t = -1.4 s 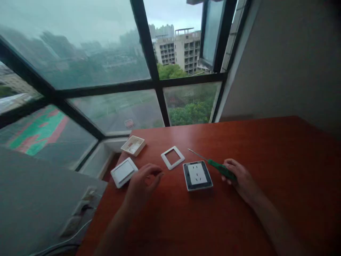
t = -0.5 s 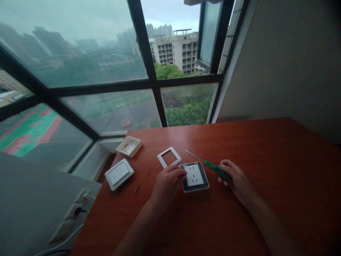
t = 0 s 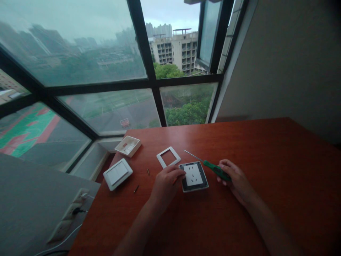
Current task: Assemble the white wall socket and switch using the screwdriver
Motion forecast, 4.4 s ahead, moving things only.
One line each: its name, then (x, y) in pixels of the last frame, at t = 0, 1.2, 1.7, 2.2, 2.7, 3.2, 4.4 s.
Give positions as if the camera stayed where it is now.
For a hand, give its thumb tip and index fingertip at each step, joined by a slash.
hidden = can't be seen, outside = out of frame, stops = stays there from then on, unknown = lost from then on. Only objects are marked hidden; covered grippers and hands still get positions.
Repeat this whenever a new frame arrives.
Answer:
green-handled screwdriver: (210, 166) (210, 166) (221, 159) (209, 161) (206, 164) (206, 165) (189, 161)
right hand: (220, 165)/(221, 167) (220, 164)/(220, 167) (231, 150)/(228, 150) (211, 152)/(212, 155) (210, 155)/(210, 157) (208, 157)/(208, 160) (190, 163)/(188, 159)

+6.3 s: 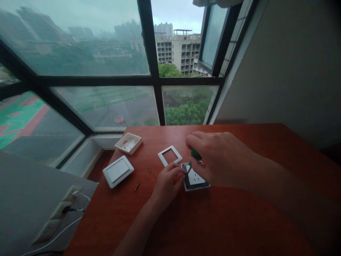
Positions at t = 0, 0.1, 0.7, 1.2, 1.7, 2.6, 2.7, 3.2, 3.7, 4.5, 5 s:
left hand: (183, 177)/(187, 175) (182, 177)/(187, 175) (182, 175)/(186, 172) (183, 175)/(187, 171) (187, 173)/(188, 172) (192, 189)/(190, 164) stops
right hand: (192, 156)/(194, 154) (192, 156)/(193, 154) (189, 152)/(192, 149) (194, 149)/(191, 146) (186, 151)/(191, 148) (188, 149)/(195, 146) (193, 152)/(192, 149) (195, 155)/(191, 151) (190, 151)/(197, 148) (189, 149)/(194, 146) (195, 149)/(195, 147)

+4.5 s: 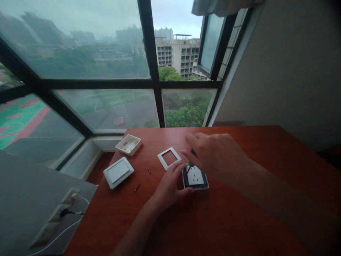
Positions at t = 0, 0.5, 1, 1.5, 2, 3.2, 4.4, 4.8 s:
right hand: (188, 150)/(192, 147) (193, 150)/(193, 148) (189, 156)/(186, 152) (186, 153)/(191, 147) (193, 151)/(191, 143) (186, 156)/(193, 148) (193, 159)/(191, 153) (184, 159)/(196, 154)

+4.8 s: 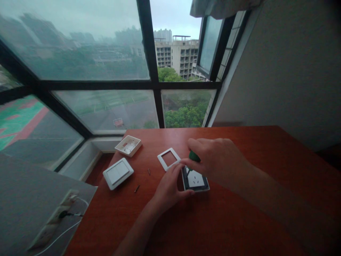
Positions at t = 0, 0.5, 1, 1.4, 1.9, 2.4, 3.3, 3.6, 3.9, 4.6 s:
green-handled screwdriver: (193, 158) (194, 157) (191, 160) (192, 158) (193, 157) (202, 151) (207, 160) stops
white socket cover frame: (169, 159) (169, 159) (169, 159) (169, 159) (169, 159) (169, 159) (169, 159) (171, 159) (171, 158) (196, 175)
left hand: (192, 193)/(187, 166) (188, 175)/(191, 175) (190, 194)/(190, 168) (191, 195)/(190, 168) (191, 195)/(189, 169) (190, 196)/(188, 165) (172, 171)/(170, 156) (173, 167)/(170, 152) (172, 164)/(169, 150) (192, 194)/(195, 169)
right hand: (184, 160)/(196, 155) (192, 157)/(190, 149) (196, 163)/(187, 160) (192, 163)/(192, 157) (185, 160)/(194, 151) (197, 148)/(207, 144) (208, 160)/(205, 159) stops

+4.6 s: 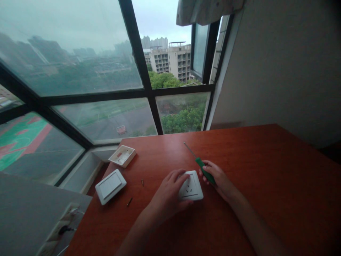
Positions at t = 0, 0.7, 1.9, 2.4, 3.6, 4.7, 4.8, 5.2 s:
green-handled screwdriver: (202, 166) (205, 168) (216, 167) (237, 155) (208, 164) (198, 170) stops
white wall socket: (190, 186) (189, 185) (204, 176) (223, 164) (232, 161) stops
white socket cover frame: (190, 185) (189, 185) (204, 176) (223, 163) (232, 160) stops
white open mounting box: (123, 156) (123, 156) (123, 156) (123, 156) (123, 156) (150, 157) (163, 165) (184, 182)
left hand: (189, 205)/(191, 177) (189, 203)/(185, 171) (197, 181)/(195, 168) (218, 167)/(213, 157) (180, 183)/(185, 173) (150, 165)/(148, 146) (162, 176)/(162, 153) (182, 201)/(185, 172)
right hand: (202, 166)/(200, 165) (205, 169)/(202, 168) (213, 171)/(212, 169) (232, 158)/(232, 160) (204, 167)/(205, 172) (194, 174)/(194, 175) (195, 173)/(195, 175) (195, 175)/(193, 172)

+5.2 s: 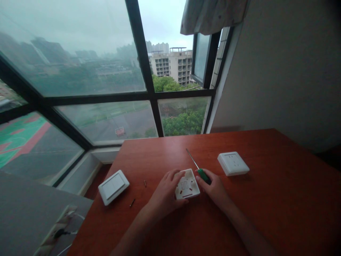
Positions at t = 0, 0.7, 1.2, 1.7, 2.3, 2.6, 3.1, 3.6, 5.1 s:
green-handled screwdriver: (201, 173) (199, 174) (199, 173) (200, 173) (201, 173) (199, 174) (206, 179) (210, 231) (209, 234)
white rocker switch: (113, 187) (113, 187) (113, 187) (113, 187) (115, 186) (132, 184) (167, 193) (168, 194) (169, 198)
white switch cover frame: (113, 187) (113, 187) (113, 187) (113, 187) (115, 186) (132, 184) (167, 193) (167, 194) (162, 181)
left hand: (184, 203)/(187, 173) (186, 207)/(186, 174) (187, 207)/(185, 173) (136, 183)/(130, 165) (122, 190)/(122, 171) (138, 190)/(137, 168) (172, 203)/(170, 177) (173, 204)/(171, 177) (169, 188)/(164, 167)
right hand: (197, 176)/(195, 174) (197, 179)/(194, 172) (197, 178)/(195, 172) (197, 178)/(196, 172) (198, 176)/(197, 171) (197, 178)/(196, 170) (205, 185)/(203, 177) (216, 239)/(205, 223) (210, 239)/(204, 233)

